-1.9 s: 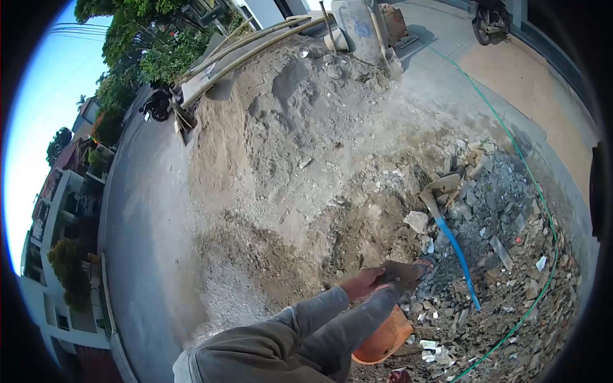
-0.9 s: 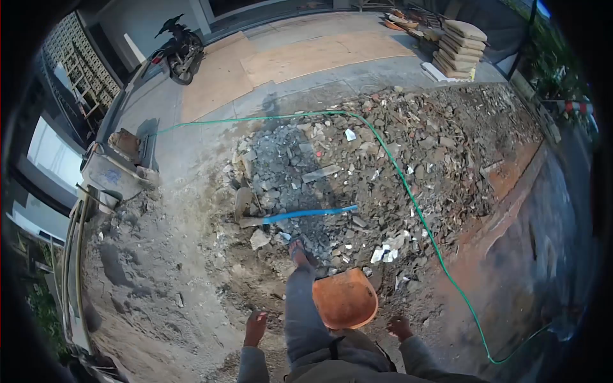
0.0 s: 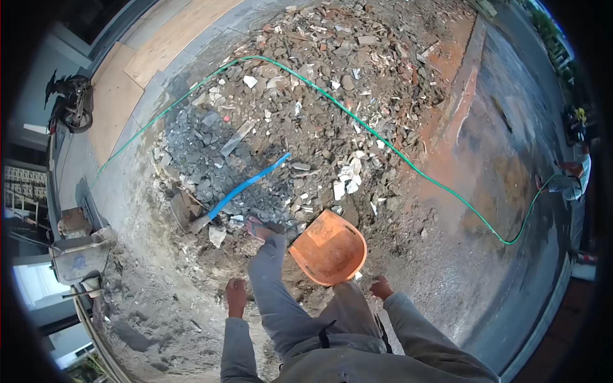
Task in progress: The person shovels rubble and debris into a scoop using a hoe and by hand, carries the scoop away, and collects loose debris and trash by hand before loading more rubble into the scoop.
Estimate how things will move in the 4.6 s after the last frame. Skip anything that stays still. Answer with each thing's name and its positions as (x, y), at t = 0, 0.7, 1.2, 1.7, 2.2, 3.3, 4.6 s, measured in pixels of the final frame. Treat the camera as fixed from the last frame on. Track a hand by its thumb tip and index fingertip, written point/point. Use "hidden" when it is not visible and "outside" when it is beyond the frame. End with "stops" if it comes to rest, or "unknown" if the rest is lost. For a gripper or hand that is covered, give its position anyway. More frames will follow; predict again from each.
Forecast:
blue-handled hoe: (233, 193) (241, 203) (229, 233) (225, 192) (302, 250) (246, 148) (260, 146)
left hand: (241, 278)/(242, 279) (227, 207)/(232, 209) (220, 197)/(222, 202) (233, 162)/(234, 166) (310, 229)/(310, 233) (269, 134)/(267, 137) (279, 128)/(269, 126)
right hand: (367, 284)/(369, 280) (269, 172)/(266, 168) (284, 218)/(282, 212) (273, 225)/(276, 226) (351, 287)/(353, 283) (278, 204)/(280, 202) (274, 193)/(275, 195)

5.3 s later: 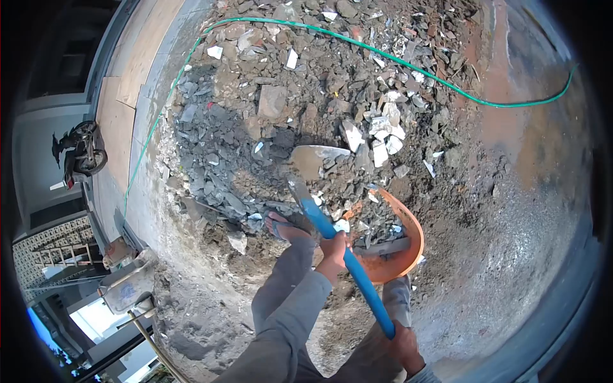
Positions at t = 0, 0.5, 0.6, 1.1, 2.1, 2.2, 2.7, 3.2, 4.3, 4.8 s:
blue-handled hoe: (331, 237) (227, 146) (230, 124) (282, 186) (218, 153) (248, 170) (338, 264) (197, 147) (214, 193) (207, 173)
left hand: (343, 228)/(341, 233) (235, 136)/(230, 139) (232, 106)/(225, 108) (291, 168)/(282, 171) (218, 133)/(213, 138) (251, 151)/(243, 155) (350, 257)/(348, 259) (200, 129)/(200, 134) (228, 186)/(226, 188) (205, 152)/(209, 159)
right hand: (384, 335)/(390, 326) (300, 236)/(305, 228) (275, 206)/(281, 202) (317, 293)/(324, 286) (267, 225)/(275, 216) (293, 249)/(302, 239) (404, 343)/(410, 335) (275, 212)/(280, 204) (320, 264)/(322, 257) (255, 241)/(263, 233)

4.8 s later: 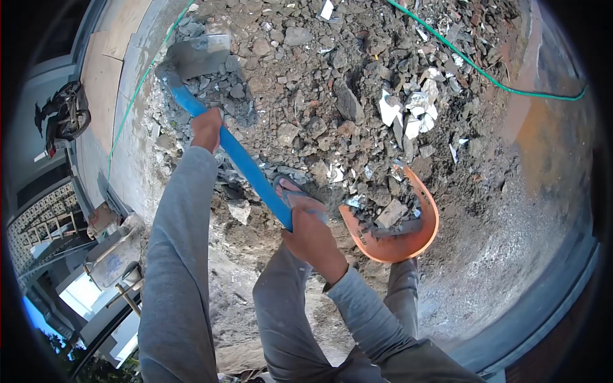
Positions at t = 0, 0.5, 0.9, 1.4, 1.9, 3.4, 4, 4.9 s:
blue-handled hoe: (220, 134) (340, 242) (187, 173) (281, 145) (376, 257) (413, 283) (344, 124) (417, 299)
left hand: (215, 106)/(219, 115) (351, 231)/(349, 235) (206, 157)/(202, 162) (281, 129)/(268, 136) (388, 248)/(385, 254) (420, 275)/(415, 278) (359, 101)/(358, 108) (418, 294)/(415, 300)
right hand: (289, 230)/(299, 219) (425, 303)/(429, 296) (331, 233)/(329, 220) (340, 259)/(348, 253) (432, 334)/(438, 328) (444, 359)/(448, 353) (390, 232)/(398, 226) (445, 367)/(450, 363)

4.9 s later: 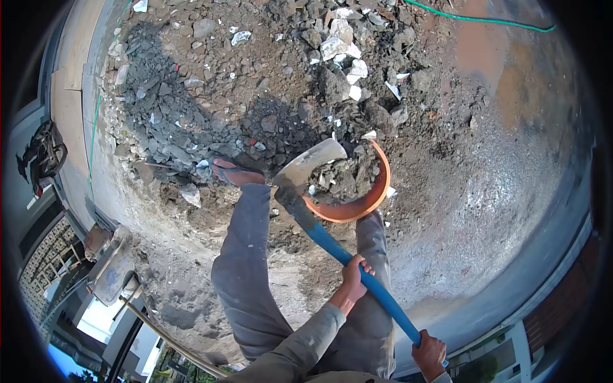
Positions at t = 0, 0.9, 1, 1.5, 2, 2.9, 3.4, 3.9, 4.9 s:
blue-handled hoe: (343, 257) (323, 248) (333, 265) (223, 135) (212, 124) (213, 119) stops
orange plastic scoop: (346, 182) (346, 182) (346, 182) (346, 182) (344, 175) (343, 182) (361, 199) (478, 304) hidden
left hand: (361, 252)/(358, 259) (335, 235)/(334, 242) (349, 254)/(347, 260) (240, 137)/(234, 138) (249, 166)/(241, 163) (302, 192)/(307, 194) (313, 219)/(322, 219) outside unknown
right hand: (415, 341)/(421, 336) (390, 340)/(397, 333) (398, 353)/(404, 346) (301, 228)/(304, 212) (384, 178)/(388, 172) (372, 145)/(371, 149) (454, 210)/(444, 209) (539, 358)/(526, 355) unknown

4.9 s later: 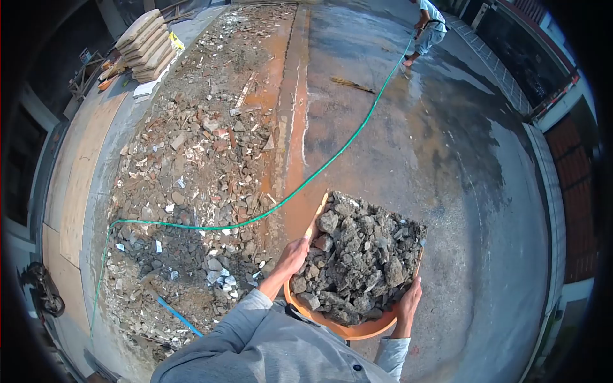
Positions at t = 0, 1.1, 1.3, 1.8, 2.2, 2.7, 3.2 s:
orange plastic scoop: (356, 265) (314, 52) (291, 33) (261, 10) (239, 6) (219, 2) outside
left hand: (305, 236)/(305, 253) (281, 54)/(285, 61) (263, 33)/(265, 38) (239, 15)/(242, 17) (221, 10)/(223, 13) (205, 6)/(206, 8) (209, 1)/(210, 2)
right hand: (419, 277)/(404, 276) (345, 40)/(341, 47) (323, 27)/(319, 33) (283, 0)/(282, 6) outside/(257, 1) outside outside

